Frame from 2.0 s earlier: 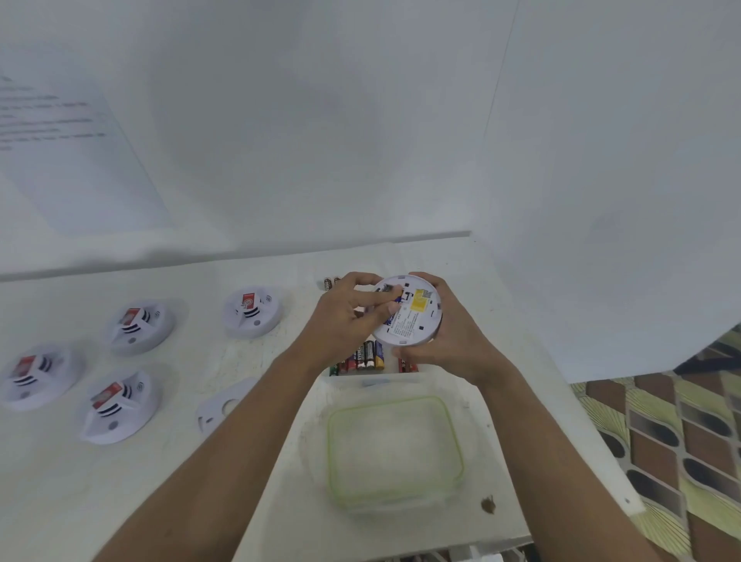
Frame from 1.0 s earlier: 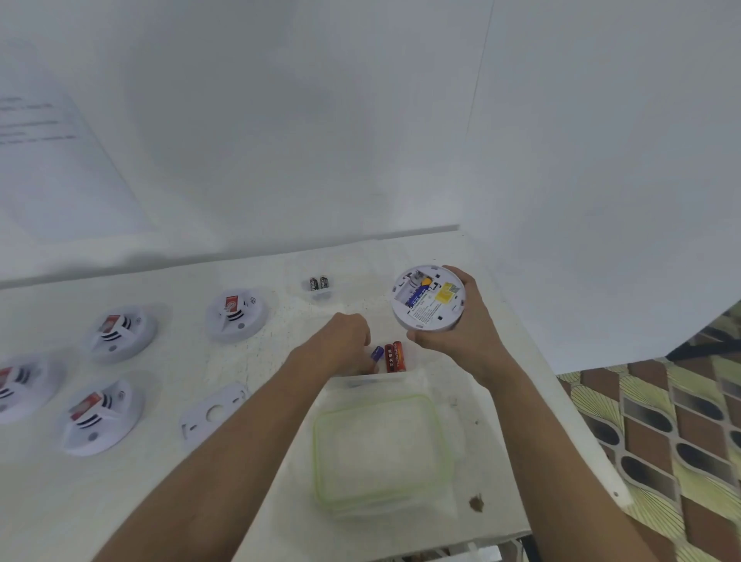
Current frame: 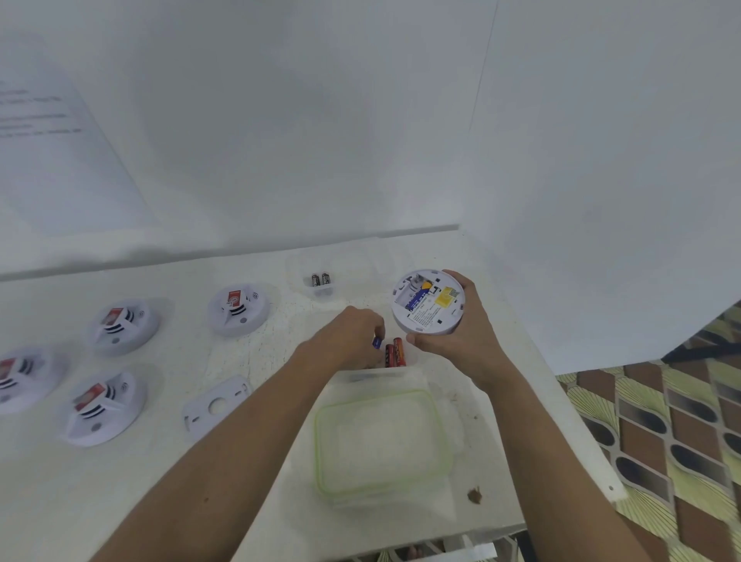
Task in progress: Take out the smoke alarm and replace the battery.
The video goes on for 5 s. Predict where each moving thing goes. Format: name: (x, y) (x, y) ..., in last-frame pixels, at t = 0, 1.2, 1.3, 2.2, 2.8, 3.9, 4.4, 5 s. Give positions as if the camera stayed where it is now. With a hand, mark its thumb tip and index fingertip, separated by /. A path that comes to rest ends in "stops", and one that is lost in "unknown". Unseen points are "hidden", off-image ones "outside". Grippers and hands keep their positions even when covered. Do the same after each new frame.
round white smoke alarm: (427, 301) (386, 308) (385, 307) (325, 316) (277, 346) (244, 380) (243, 381) (236, 384)
white mounting plate: (217, 407) (217, 407) (217, 407) (217, 407) (205, 411) (181, 387) (192, 390) (195, 394)
blue and yellow battery: (418, 295) (373, 304) (371, 302) (311, 311) (264, 340) hidden hidden hidden
blue and yellow battery: (377, 342) (363, 300) (362, 298) (299, 307) (254, 338) hidden hidden hidden
left hand: (378, 351)/(382, 339) (355, 312)/(364, 294) (352, 308)/(364, 291) (283, 317)/(302, 303) (227, 429)/(214, 380) (215, 405)/(221, 342) (225, 407)/(229, 345) (228, 407)/(231, 349)
right hand: (409, 342)/(436, 280) (378, 354)/(388, 283) (376, 354)/(384, 281) (313, 368)/(332, 290) (269, 400)/(288, 320) (247, 431)/(240, 342) (248, 433)/(238, 345) (246, 434)/(234, 346)

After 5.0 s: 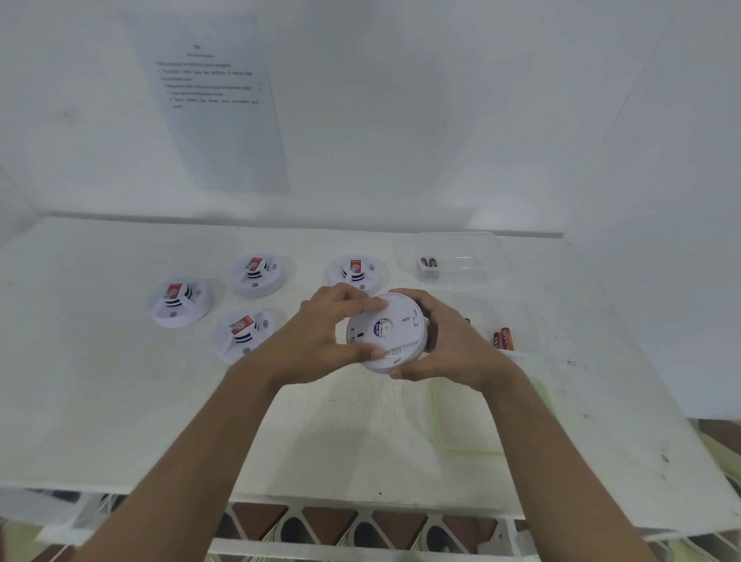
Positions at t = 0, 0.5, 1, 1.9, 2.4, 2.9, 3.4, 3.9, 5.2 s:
round white smoke alarm: (389, 333) (390, 326) (357, 303) (340, 312) (344, 312) (348, 310) (349, 330) (345, 332) (343, 332)
left hand: (384, 350)/(388, 301) (378, 350)/(380, 296) (331, 296)/(336, 278) (347, 337)/(315, 283) (349, 340)/(321, 286) (355, 338)/(323, 282) (342, 352)/(324, 301) (338, 355)/(319, 303) (335, 351)/(316, 305)
right hand: (393, 377)/(385, 301) (392, 358)/(383, 302) (386, 313)/(379, 290) (364, 320)/(370, 282) (367, 320)/(372, 283) (370, 320)/(375, 284) (372, 335)/(375, 303) (368, 338)/(371, 307) (355, 350)/(363, 306)

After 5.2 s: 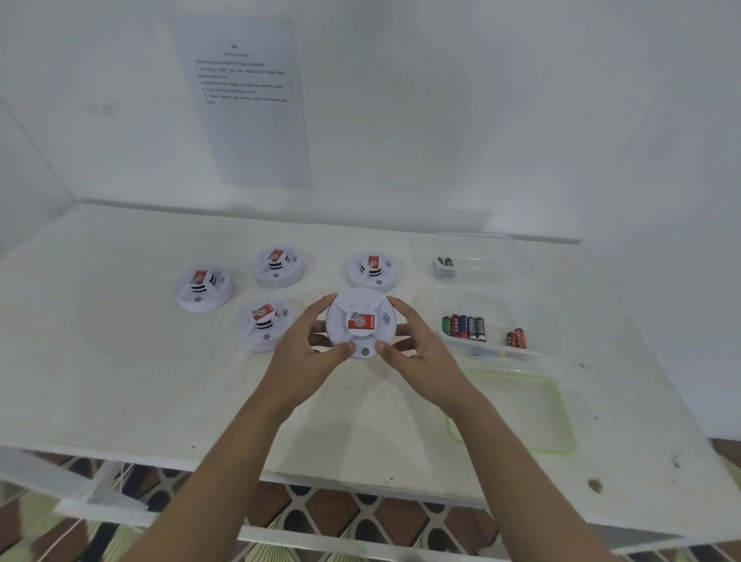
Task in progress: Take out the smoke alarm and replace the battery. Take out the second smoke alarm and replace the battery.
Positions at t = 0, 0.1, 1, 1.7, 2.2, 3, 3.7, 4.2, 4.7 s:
round white smoke alarm: (361, 322) (361, 323) (365, 331) (361, 343) (360, 357) stops
round white smoke alarm: (373, 269) (373, 269) (373, 269) (373, 269) (375, 263) (381, 260) (379, 272) (364, 317) (361, 349)
white mounting plate: hidden hidden hidden hidden hidden hidden (370, 269) (359, 310) (358, 343)
left hand: (353, 339)/(337, 294) (355, 340)/(336, 296) (359, 347)/(353, 310) (357, 348)/(350, 333) (342, 288)/(338, 271) (346, 286)/(337, 274) (345, 283)/(350, 279) (340, 316)/(341, 298) (355, 370)/(353, 317)
right hand: (372, 339)/(382, 298) (374, 341)/(383, 296) (383, 345)/(388, 304) (381, 348)/(386, 328) (381, 289)/(382, 256) (371, 294)/(381, 252) (367, 295)/(376, 261) (359, 355)/(361, 298) (372, 388)/(360, 319)

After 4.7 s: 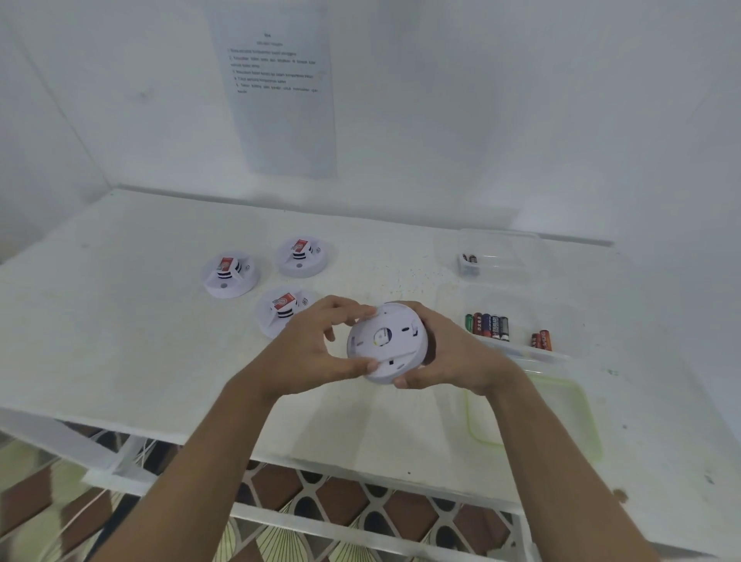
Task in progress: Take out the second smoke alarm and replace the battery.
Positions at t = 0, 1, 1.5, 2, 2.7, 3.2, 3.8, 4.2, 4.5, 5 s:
round white smoke alarm: (388, 342) (397, 339) (396, 332) (375, 320) (421, 325) (449, 319) (506, 303) (539, 298) (554, 294) (578, 249)
white mounting plate: (383, 336) (342, 347) (326, 382) (337, 382) (337, 382) (337, 382) (337, 382) (337, 382) (337, 382) hidden
blue and yellow battery: hidden (413, 337) (417, 330) (398, 312) (405, 307) (425, 315) (479, 300) (509, 303) (528, 300) (509, 239)
blue and yellow battery: hidden (404, 336) (407, 329) (385, 312) (412, 315) (435, 316) (487, 305) (517, 302) (531, 299) (555, 242)
left hand: (379, 363)/(378, 310) (335, 374)/(333, 334) (326, 397)/(328, 355) (345, 311)/(360, 313) (388, 306)/(378, 295) (429, 312)/(426, 280) (475, 299)/(495, 286) (505, 275)/(516, 281) (536, 273)/(527, 277) (507, 225)/(498, 224)
right hand: (394, 382)/(383, 313) (395, 381)/(402, 308) (385, 371)/(403, 308) (373, 356)/(386, 294) (441, 289)/(432, 295) (466, 294)/(454, 285) (500, 354)/(502, 274) (528, 343)/(536, 267) (540, 332)/(551, 264) (555, 279)/(586, 227)

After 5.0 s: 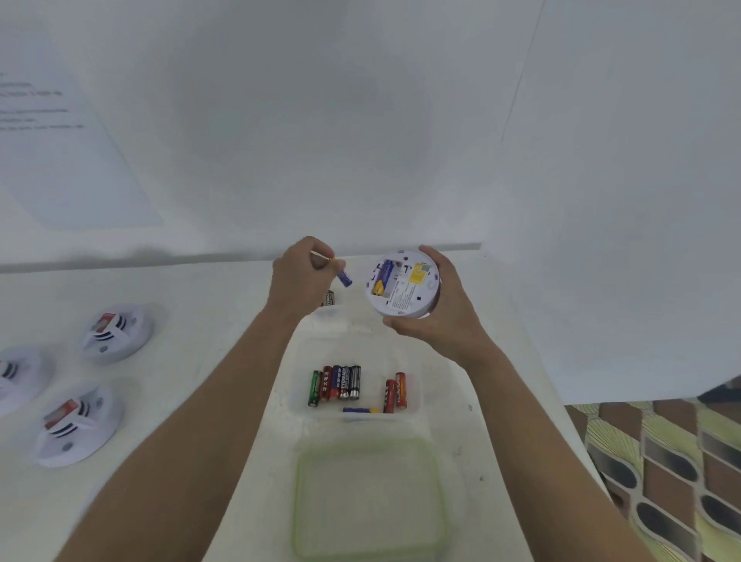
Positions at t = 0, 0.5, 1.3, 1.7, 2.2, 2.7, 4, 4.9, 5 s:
round white smoke alarm: (403, 284) (407, 264) (408, 274) (417, 277) (412, 281) (413, 277) (420, 314) (413, 333) (408, 337)
blue and yellow battery: (343, 277) (334, 301) hidden hidden hidden (335, 297) stops
blue and yellow battery: (383, 277) (387, 260) (387, 281) (392, 285) (389, 274) (350, 295) (340, 300) stops
black and silver battery: (355, 381) (355, 381) (355, 381) (355, 381) (355, 381) (355, 381) hidden (356, 319) (369, 326)
left hand: (340, 259)/(331, 259) (346, 297)/(331, 283) (380, 285)/(393, 274) (383, 284)/(396, 269) (374, 265)/(383, 259) (360, 275)/(348, 281) (370, 392)/(359, 368) (349, 323)/(362, 301) (362, 332)/(368, 317)
right hand: (385, 323)/(416, 252) (394, 300)/(417, 240) (406, 313)/(407, 248) (413, 313)/(415, 252) (407, 319)/(416, 255) (407, 314)/(420, 252) (403, 353)/(429, 286) (397, 378)/(422, 301) (394, 385)/(416, 304)

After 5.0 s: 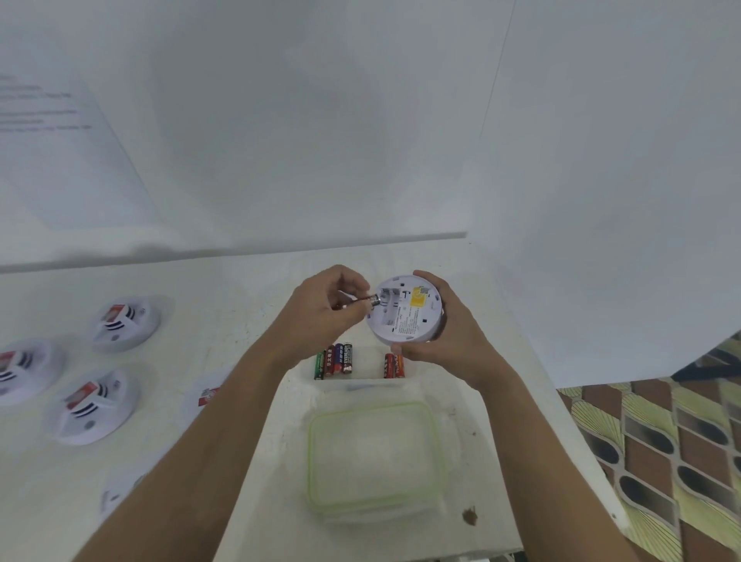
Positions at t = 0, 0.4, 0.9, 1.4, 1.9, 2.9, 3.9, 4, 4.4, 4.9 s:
round white smoke alarm: (405, 309) (396, 319) (403, 318) (416, 308) (415, 306) (393, 312) (291, 330) (274, 339) (213, 367) (191, 398)
white mounting plate: (124, 489) (124, 489) (124, 489) (124, 489) (124, 489) (124, 489) (124, 489) (124, 489) (124, 489) (90, 509)
black and silver battery: (370, 299) (379, 311) (388, 318) (404, 306) (403, 303) (378, 311) (271, 335) (252, 343) (192, 370) (169, 399)
black and silver battery: (347, 358) (347, 358) (347, 358) (347, 358) (354, 344) (370, 310) (264, 334) (243, 342) (196, 364) (175, 390)
left hand: (365, 304)/(369, 290) (379, 300)/(371, 282) (381, 316)/(386, 307) (351, 313)/(356, 311) (359, 368)/(349, 347) (364, 323)/(371, 310) (259, 345)/(275, 322) (232, 348)/(253, 326) (150, 446)/(157, 432) (126, 522)/(132, 456)
right hand: (395, 351)/(411, 280) (392, 361)/(400, 287) (393, 361)/(405, 290) (407, 347)/(421, 280) (405, 344)/(421, 279) (384, 353)/(396, 284) (289, 379)/(293, 302) (273, 388)/(277, 309) (208, 425)/(223, 337) (183, 457)/(201, 366)

